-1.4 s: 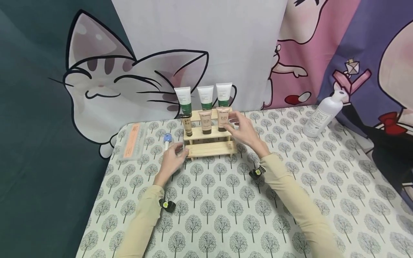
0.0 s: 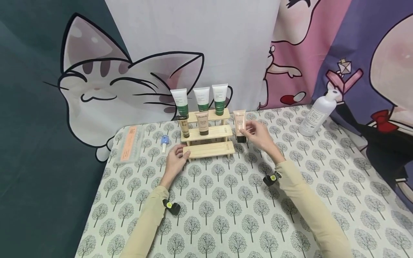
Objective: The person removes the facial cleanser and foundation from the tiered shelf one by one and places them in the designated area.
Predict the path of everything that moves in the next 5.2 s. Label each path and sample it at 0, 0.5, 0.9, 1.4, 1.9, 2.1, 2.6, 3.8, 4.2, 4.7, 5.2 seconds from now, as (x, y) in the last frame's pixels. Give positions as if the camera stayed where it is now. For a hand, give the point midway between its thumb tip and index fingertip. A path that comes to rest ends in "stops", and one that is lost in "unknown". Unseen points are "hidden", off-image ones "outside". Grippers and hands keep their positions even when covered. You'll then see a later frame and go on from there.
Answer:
beige BB cream tube with black cap: (240, 125) (240, 139) (240, 145) stops
beige BB cream tube with black cap: (203, 123) (203, 123) (203, 123) (203, 123) (203, 123) (203, 123) (203, 123) (221, 113) (237, 112) (250, 118) (254, 130)
right hand: (243, 128) (242, 141) (241, 147) (245, 144) (233, 130) (225, 126) (208, 123) (220, 113) (236, 113) (250, 118) (256, 127)

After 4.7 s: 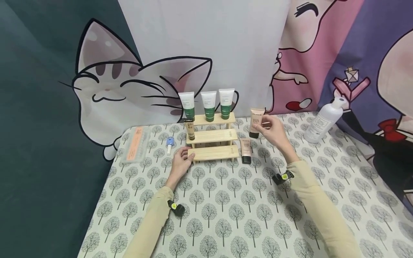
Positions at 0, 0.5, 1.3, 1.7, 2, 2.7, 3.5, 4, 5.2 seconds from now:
beige BB cream tube with black cap: (256, 123) (260, 134) (258, 149) (259, 151) stops
slim gold and black foundation tube: (190, 129) (190, 129) (190, 129) (190, 129) (190, 129) (190, 129) (190, 129) (190, 130) (215, 125)
right hand: (255, 123) (261, 132) (259, 147) (261, 149) (263, 145) (244, 132) (205, 128) (191, 128) (215, 124)

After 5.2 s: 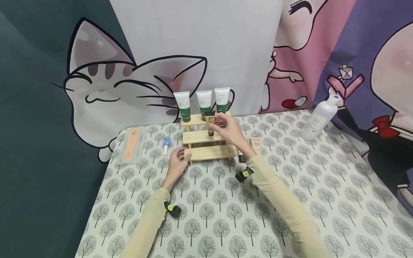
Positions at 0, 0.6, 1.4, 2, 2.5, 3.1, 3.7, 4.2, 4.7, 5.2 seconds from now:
slim gold and black foundation tube: (210, 124) (233, 124) (258, 131) (268, 143) (268, 149) (269, 151) (270, 154) hidden hidden hidden
right hand: (210, 123) (234, 123) (259, 131) (269, 142) (270, 147) (271, 144) (250, 123) (234, 108) (222, 106) (228, 100)

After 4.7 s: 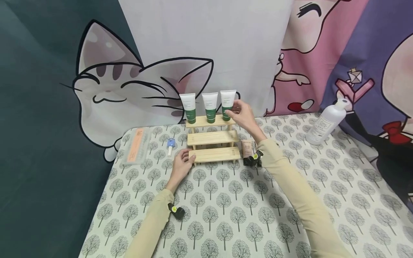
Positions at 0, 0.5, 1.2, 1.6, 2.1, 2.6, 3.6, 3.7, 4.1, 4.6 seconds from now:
white and green facial cleanser tube: (227, 104) (234, 99) (247, 107) (244, 118) (242, 125) (242, 127) stops
right hand: (228, 108) (233, 102) (247, 110) (245, 119) (242, 128) (245, 128) (240, 112) (237, 111) (223, 110) (213, 110)

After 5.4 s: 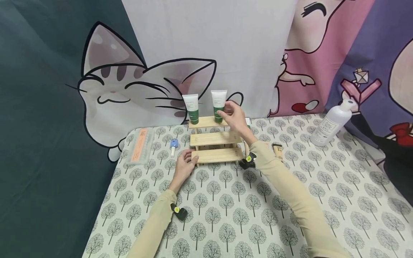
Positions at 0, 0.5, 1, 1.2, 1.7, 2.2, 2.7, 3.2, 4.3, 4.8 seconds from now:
white and green facial cleanser tube: (219, 105) (236, 100) (253, 102) (257, 105) (261, 116) (259, 126) (260, 128) stops
right hand: (219, 108) (236, 104) (253, 105) (258, 109) (262, 119) (259, 130) (262, 130) (262, 122) (231, 108) (210, 110)

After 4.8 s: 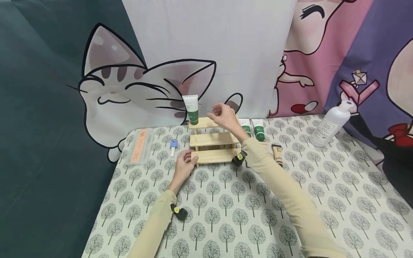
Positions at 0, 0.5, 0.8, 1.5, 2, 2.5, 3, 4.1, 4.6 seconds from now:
white and green facial cleanser tube: (192, 110) (191, 109) (192, 109) (212, 102) (233, 97) (256, 98) (270, 105) (273, 127) (273, 131)
right hand: (210, 111) (194, 111) (193, 112) (212, 104) (233, 101) (257, 102) (272, 108) (275, 129) (277, 134)

